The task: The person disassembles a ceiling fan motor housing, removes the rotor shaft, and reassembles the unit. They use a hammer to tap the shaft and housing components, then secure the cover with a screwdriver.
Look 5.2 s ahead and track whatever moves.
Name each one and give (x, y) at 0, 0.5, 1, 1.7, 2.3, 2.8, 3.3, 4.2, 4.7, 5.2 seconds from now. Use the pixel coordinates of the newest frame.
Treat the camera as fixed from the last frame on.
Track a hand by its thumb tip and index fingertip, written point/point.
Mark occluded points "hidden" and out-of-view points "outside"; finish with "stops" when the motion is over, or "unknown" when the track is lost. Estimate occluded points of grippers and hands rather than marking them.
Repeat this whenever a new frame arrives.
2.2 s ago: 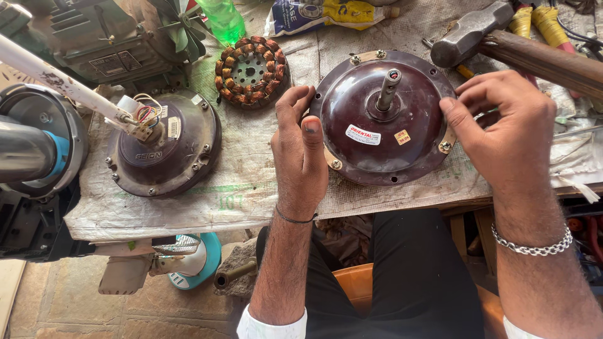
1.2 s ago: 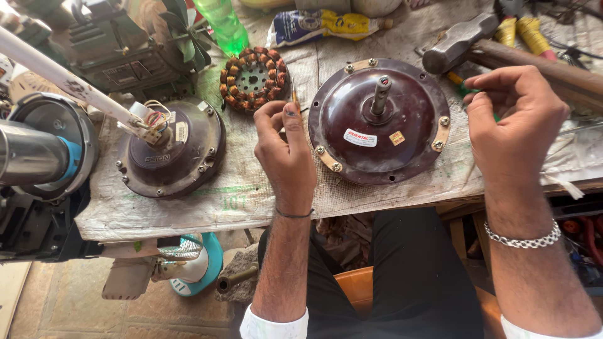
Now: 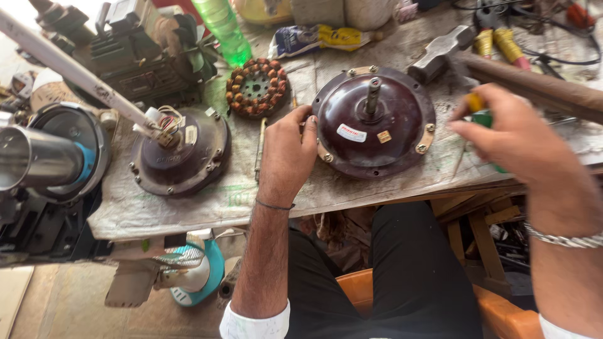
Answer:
glossy maroon ceiling fan motor housing: (373, 121) (374, 117) (379, 108) (366, 102) (363, 90) (362, 102) stops
green-handled screwdriver with yellow collar: (479, 110) (465, 103) (469, 82) (463, 77) (452, 76) (432, 110) stops
left hand: (316, 120)/(312, 108) (366, 172)/(328, 98) (357, 141)/(323, 98) (331, 115)/(304, 88) (388, 105)/(291, 98) (385, 134)/(295, 109) (384, 136)/(292, 110) (395, 143)/(300, 108) (387, 137)/(297, 109) (386, 138)/(295, 111)
right hand: (454, 132)/(468, 115) (426, 151)/(425, 93) (431, 90)/(441, 77) (415, 88)/(432, 75) (421, 76)/(433, 76) (444, 82)/(451, 66) (348, 39)/(334, 38) (358, 45)/(349, 38) (350, 43)/(337, 40) (349, 53)/(368, 41)

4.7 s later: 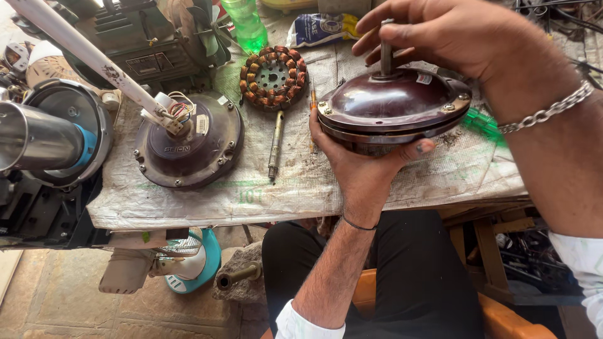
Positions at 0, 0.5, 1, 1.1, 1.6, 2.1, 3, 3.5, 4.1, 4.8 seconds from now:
glossy maroon ceiling fan motor housing: (393, 107) (391, 109) (394, 109) (394, 107) (395, 108) (395, 108) (396, 105) (395, 106) (401, 102) (411, 102)
left hand: (426, 148)/(318, 108) (422, 148)/(315, 109) (425, 148)/(316, 110) (428, 147)/(316, 110) (424, 150)/(317, 110) (429, 148)/(317, 110) (427, 145)/(320, 107) (422, 146)/(320, 104) (412, 143)/(320, 105) (406, 142)/(324, 103)
right hand: (388, 39)/(370, 35) (378, 51)/(398, 38) (376, 37)/(379, 29) (374, 40)/(395, 31) (377, 40)/(372, 28) (389, 48)/(384, 29) (434, 103)/(413, 55) (422, 96)/(404, 68) (443, 68)/(421, 58) (478, 30)/(454, 47)

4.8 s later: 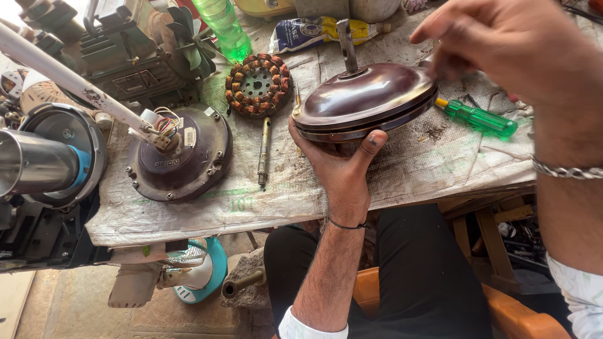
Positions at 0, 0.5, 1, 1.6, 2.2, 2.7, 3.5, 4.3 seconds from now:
glossy maroon ceiling fan motor housing: (365, 103) (367, 104) (387, 122) stops
green-handled screwdriver with yellow collar: (462, 112) (462, 112) (462, 112) (464, 108) (460, 96) (413, 144) (420, 138) (424, 147)
left hand: (379, 139)/(303, 106) (377, 140)/(306, 104) (419, 170)/(314, 126) (307, 135)/(295, 135) (473, 137)/(445, 132) (428, 150)/(419, 137) (405, 152)/(402, 123) (412, 165)/(405, 135)
right hand: (443, 23)/(425, 40) (416, 68)/(407, 60) (387, 90)/(373, 61) (464, 114)/(456, 86) (477, 95)/(457, 78) (520, 16)/(511, 36) (440, 143)/(432, 120) (465, 134)/(461, 117)

